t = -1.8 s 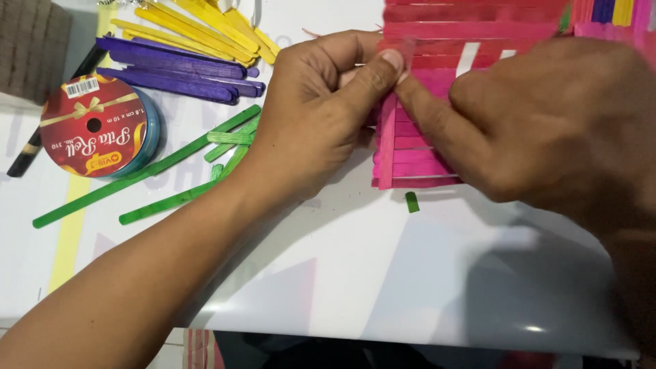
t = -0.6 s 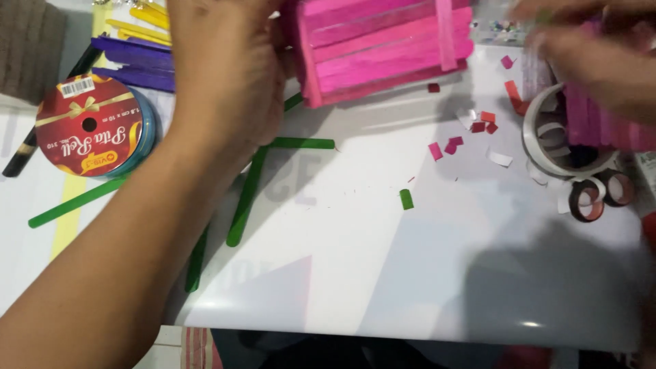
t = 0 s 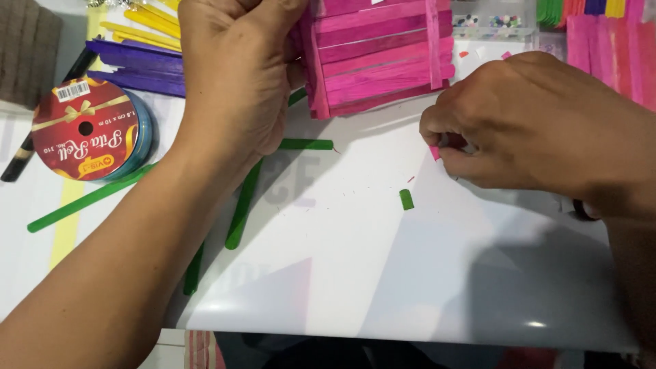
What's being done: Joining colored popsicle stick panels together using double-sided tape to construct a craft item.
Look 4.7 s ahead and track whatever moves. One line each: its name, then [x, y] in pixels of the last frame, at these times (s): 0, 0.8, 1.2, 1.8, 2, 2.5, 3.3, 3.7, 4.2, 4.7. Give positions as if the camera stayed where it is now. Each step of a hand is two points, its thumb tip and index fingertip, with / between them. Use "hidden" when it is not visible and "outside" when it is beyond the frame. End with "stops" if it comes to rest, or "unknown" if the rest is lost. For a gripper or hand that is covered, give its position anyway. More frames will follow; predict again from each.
joined pink and red popsicle stick panels: [377, 43] [385, 45] [383, 48] [409, 95] [413, 104] [414, 105] [415, 105] [414, 105] [416, 109] [447, 52]
small pink stick piece: [435, 153] [431, 142] [429, 135] [408, 66] [399, 74] [403, 67] [400, 60] [400, 61] [390, 40] [378, 14]
left hand: outside/[290, 23] outside/[316, 19] outside/[336, 21] [371, 51]/[399, 30] [378, 56]/[406, 34] [385, 64]/[415, 44] [383, 64]/[413, 45] [386, 63]/[415, 42] [393, 78]/[417, 45] [353, 19]/outside
right hand: [460, 140]/[489, 147] [453, 142]/[496, 149] [427, 139]/[429, 137] [409, 56]/[422, 64] [404, 71]/[416, 67] [413, 57]/[422, 71] [422, 45]/[422, 60] [418, 44]/[422, 62] [424, 44]/[439, 70] unknown

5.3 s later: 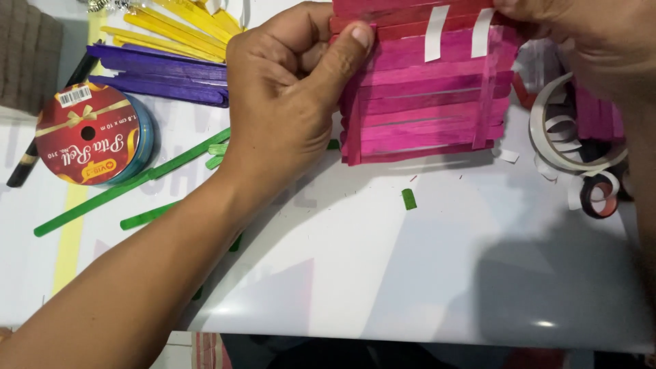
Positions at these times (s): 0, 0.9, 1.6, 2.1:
joined pink and red popsicle stick panels: [425, 62] [410, 59] [378, 37] [383, 42]
small red stick piece: hidden [493, 109] [481, 117] [493, 109]
left hand: [363, 23]/[376, 45] [352, 13]/[364, 21] outside outside/[319, 2]
right hand: outside [501, 17]/[480, 17] [498, 120]/[499, 120] [507, 107]/[515, 119]

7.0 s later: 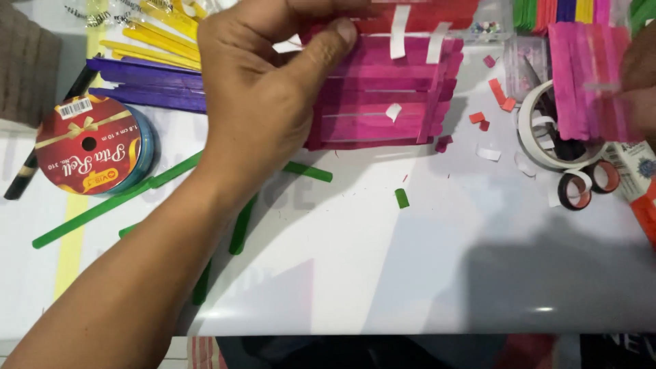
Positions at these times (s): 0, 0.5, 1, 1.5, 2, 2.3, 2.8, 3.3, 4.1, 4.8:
joined pink and red popsicle stick panels: [390, 59] [391, 57] [417, 59] [425, 45] [433, 52] [465, 87] [447, 84] [436, 84] [437, 67] [439, 69]
small pink stick piece: hidden hidden hidden hidden [393, 65] [396, 72] [399, 80] [389, 74] [396, 85] [398, 87]
small red stick piece: hidden hidden hidden hidden [425, 86] [535, 42] [517, 8] [501, 37] [400, 108] [407, 104]
left hand: [350, 25]/[360, 8] [357, 32]/outside [370, 39]/outside [372, 66]/outside [397, 94]/outside [407, 122]/outside [401, 107]/[399, 39] [374, 74]/[399, 59] [374, 98]/[388, 64] [372, 100]/[396, 67]

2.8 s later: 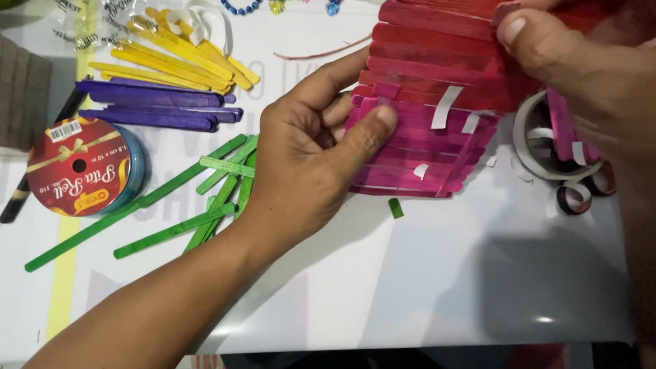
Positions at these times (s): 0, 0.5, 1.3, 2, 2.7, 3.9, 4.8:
joined pink and red popsicle stick panels: [436, 92] [425, 93] [421, 79] [422, 81] [420, 87] [414, 90] [423, 91]
small pink stick piece: [386, 90] [376, 84] [381, 97] [382, 100] [386, 104] [381, 105] hidden
small red stick piece: [505, 11] [490, 42] [387, 119] [395, 115] [401, 118] [405, 115] [389, 119]
left hand: [387, 119]/[383, 50] [358, 87]/[384, 70] [358, 112]/[372, 76] [355, 115]/[380, 79] [360, 116]/[386, 82] [358, 115]/[383, 83] [365, 119]/[382, 88]
right hand: [516, 10]/[526, 9] [509, 44]/[511, 40] [387, 133]/[402, 128] [400, 129]/[416, 124] [392, 130]/[419, 127] [403, 127]/[420, 128] [388, 129]/[406, 128]

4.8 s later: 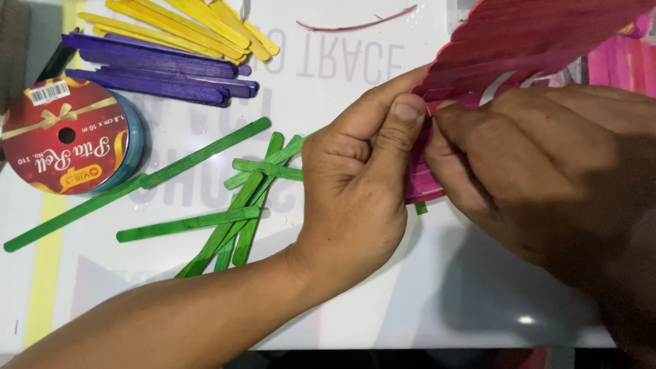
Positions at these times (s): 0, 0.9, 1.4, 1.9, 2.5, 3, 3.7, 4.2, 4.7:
joined pink and red popsicle stick panels: [482, 77] [485, 70] [468, 37] [473, 33] outside [487, 37] [480, 41] [474, 41] [479, 59]
small pink stick piece: hidden [416, 66] [402, 27] hidden hidden hidden hidden hidden hidden
small red stick piece: [434, 107] [418, 84] [403, 46] hidden hidden hidden hidden hidden hidden
left hand: [414, 104]/[431, 70] [391, 66]/[423, 43] [384, 19]/[418, 5] outside [499, 208]/outside [446, 194]/outside [423, 200]/outside [414, 187]/[442, 7] [467, 223]/[469, 94]
right hand: [431, 118]/[452, 119] [547, 62]/[567, 82] [549, 12]/outside [502, 60]/[520, 3] [498, 96]/[485, 34] [501, 48]/[525, 10] [510, 78]/outside [505, 80]/[507, 28] [503, 49]/[563, 1]

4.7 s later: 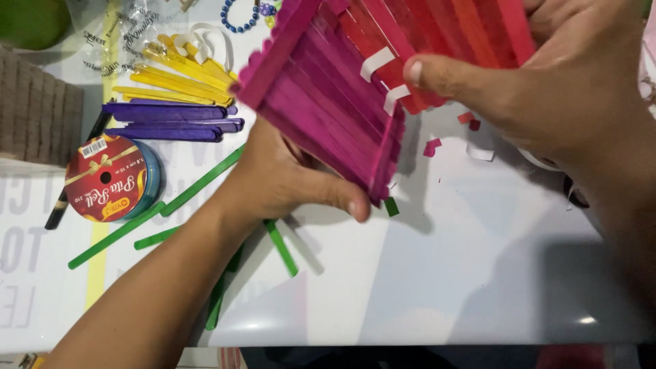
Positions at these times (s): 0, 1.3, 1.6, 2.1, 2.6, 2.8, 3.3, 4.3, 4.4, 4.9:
joined pink and red popsicle stick panels: [374, 77] [371, 92] [376, 93] [372, 97] [375, 102] [377, 106] stops
left hand: [372, 210]/[370, 105] [350, 99]/[364, 99] [355, 102]/[365, 100] [351, 98]/[365, 92] [350, 103]/[364, 88] [354, 104]/[367, 90] [352, 106]/[368, 88] [352, 106]/[365, 89] [350, 104]/[363, 91] [309, 94]/[332, 105]
right hand: [404, 63]/[446, 18] [393, 117]/[439, 79] [390, 116]/[397, 91] [379, 109]/[405, 80] [385, 86]/[399, 69] [385, 87]/[415, 88] [376, 104]/[395, 79] [378, 125]/[391, 70] [385, 118]/[388, 70] [433, 39]/[446, 42]

